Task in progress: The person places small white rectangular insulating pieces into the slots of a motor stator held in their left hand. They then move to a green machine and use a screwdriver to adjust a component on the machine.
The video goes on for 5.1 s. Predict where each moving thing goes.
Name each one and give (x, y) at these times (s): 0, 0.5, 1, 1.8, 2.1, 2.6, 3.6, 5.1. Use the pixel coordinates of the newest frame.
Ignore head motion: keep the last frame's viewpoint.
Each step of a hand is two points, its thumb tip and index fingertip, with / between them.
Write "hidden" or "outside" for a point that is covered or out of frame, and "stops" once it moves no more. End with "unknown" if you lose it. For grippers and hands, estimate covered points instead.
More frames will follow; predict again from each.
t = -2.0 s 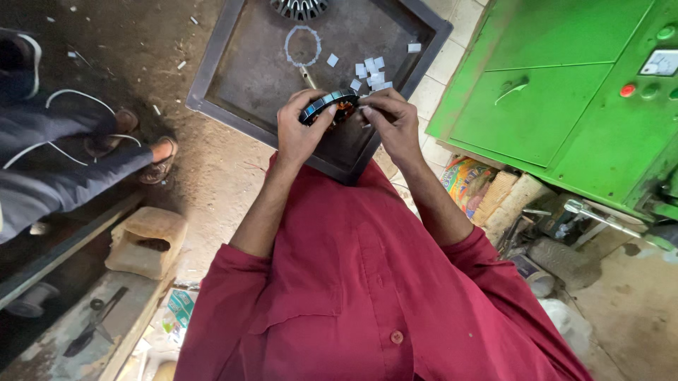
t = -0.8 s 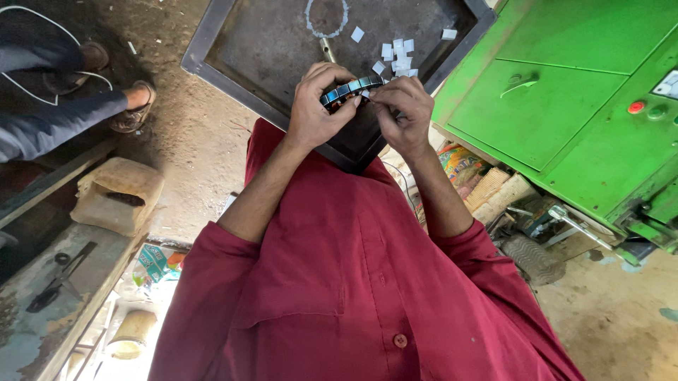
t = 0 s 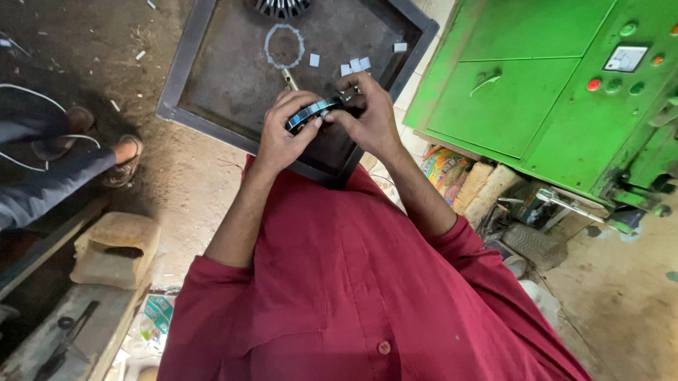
white insulating piece: (315, 60) (315, 60) (346, 63) (332, 119) (332, 117) (328, 115) hidden hidden
right hand: (329, 113)/(343, 86) (326, 73)/(322, 53) (345, 61)/(348, 52) (343, 119)/(338, 118) (340, 118)/(339, 116) (339, 123)/(334, 118) (337, 111)/(346, 87) (348, 118)/(349, 109)

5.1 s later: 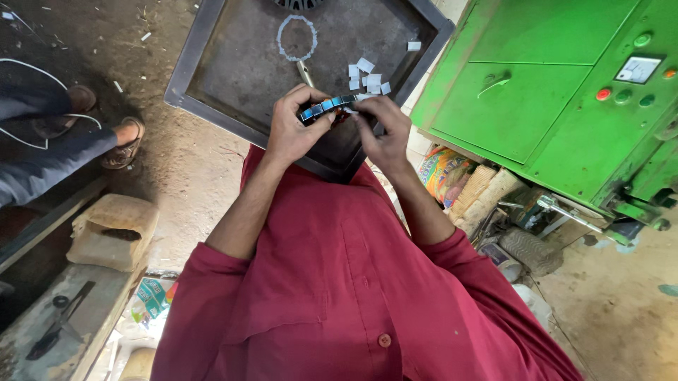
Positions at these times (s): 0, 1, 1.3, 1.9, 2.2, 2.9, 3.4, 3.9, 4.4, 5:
white insulating piece: hidden hidden hidden hidden hidden (374, 88) (340, 116) stops
right hand: (357, 115)/(359, 106) (352, 116)/(346, 112) (353, 114)/(345, 108) (349, 105)/(353, 79) (371, 72)/(377, 61) (376, 83)/(377, 72) (354, 119)/(348, 118) (356, 112)/(354, 114) (352, 118)/(349, 115) (353, 119)/(348, 115)

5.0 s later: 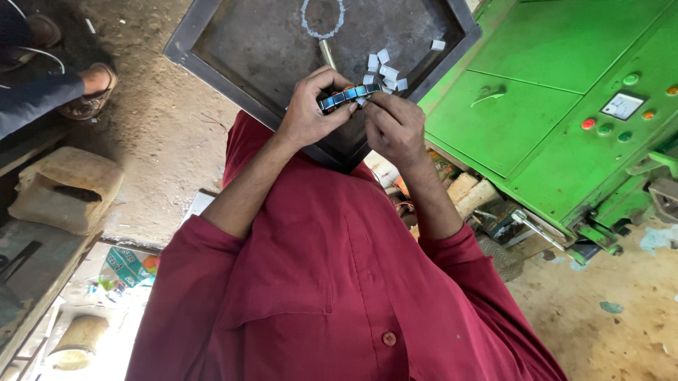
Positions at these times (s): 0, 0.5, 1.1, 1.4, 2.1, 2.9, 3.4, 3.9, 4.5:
white insulating piece: hidden hidden hidden hidden hidden (398, 79) (357, 107) stops
right hand: (369, 110)/(366, 106) (367, 104)/(371, 94) (361, 96)/(371, 74) (383, 59)/(389, 42) (400, 73)/(394, 51) (406, 82)/(399, 74) (367, 111)/(368, 108) (369, 112)/(368, 108) (367, 106)/(369, 104)

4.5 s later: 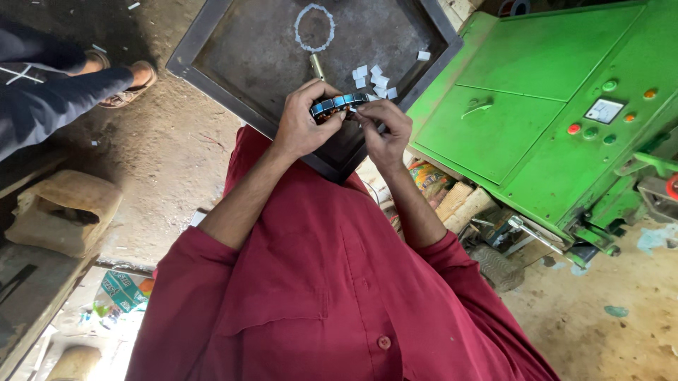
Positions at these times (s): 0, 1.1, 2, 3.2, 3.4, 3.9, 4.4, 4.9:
left hand: (340, 113)/(338, 101) (338, 115)/(340, 99) (343, 115)/(337, 87) (341, 114)/(341, 102) (343, 114)/(344, 100) (343, 114)/(344, 98) (342, 116)/(347, 97) (347, 114)/(339, 88)
right hand: (360, 114)/(361, 111) (359, 116)/(351, 109) (374, 78)/(378, 52) (365, 114)/(361, 111) (363, 116)/(358, 112) (360, 118)/(354, 113) (348, 108)/(368, 78) (369, 82)/(371, 65)

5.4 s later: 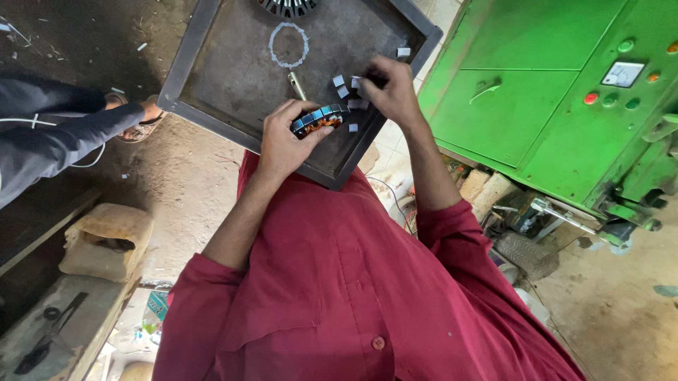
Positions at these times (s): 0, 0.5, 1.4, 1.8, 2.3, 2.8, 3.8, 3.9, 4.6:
motor stator with copper windings: (317, 121) (314, 123) (319, 118) (320, 118) (323, 116) (325, 115) (330, 113) (330, 113) (325, 118)
white insulating piece: hidden (344, 92) (336, 118) (334, 121) (333, 118) (333, 117) (339, 113) hidden hidden
white insulating piece: (357, 81) (366, 64) stops
left hand: (330, 129)/(319, 109) (321, 130)/(312, 112) (320, 127)/(322, 112) (323, 124)/(322, 112) (327, 124)/(326, 112) (327, 124)/(325, 111) (331, 125)/(332, 104) (330, 124)/(331, 105) (329, 128)/(316, 96)
right hand: (358, 79)/(358, 74) (354, 96)/(350, 80) (347, 124)/(342, 117) (347, 122)/(343, 120) (347, 128)/(338, 122) (342, 125)/(337, 121) (343, 115)/(357, 92) (342, 114)/(356, 87) (379, 87)/(382, 73)

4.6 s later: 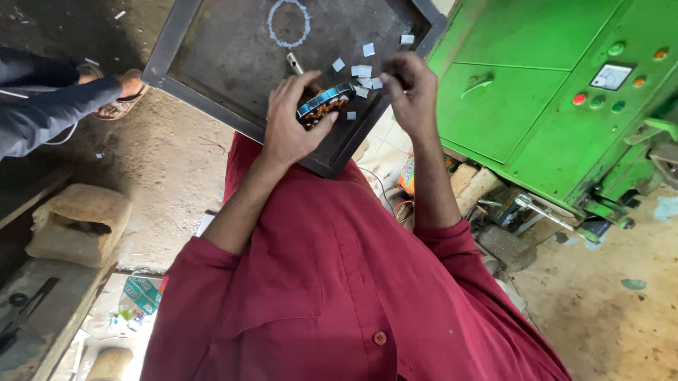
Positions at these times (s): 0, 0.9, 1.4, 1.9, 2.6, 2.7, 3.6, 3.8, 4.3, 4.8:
left hand: (329, 115)/(317, 79) (322, 112)/(314, 98) (314, 115)/(319, 98) (320, 114)/(320, 98) (321, 114)/(323, 97) (320, 113)/(321, 96) (328, 115)/(318, 85) (329, 114)/(320, 91) (320, 118)/(316, 95) (316, 111)/(313, 98)
right hand: (381, 74)/(385, 60) (363, 97)/(362, 87) (350, 116)/(344, 111) (341, 110)/(341, 109) (338, 116)/(332, 111) (337, 116)/(330, 111) (349, 96)/(362, 64) (351, 124)/(357, 114) (352, 115)/(355, 104) (355, 116)/(360, 113)

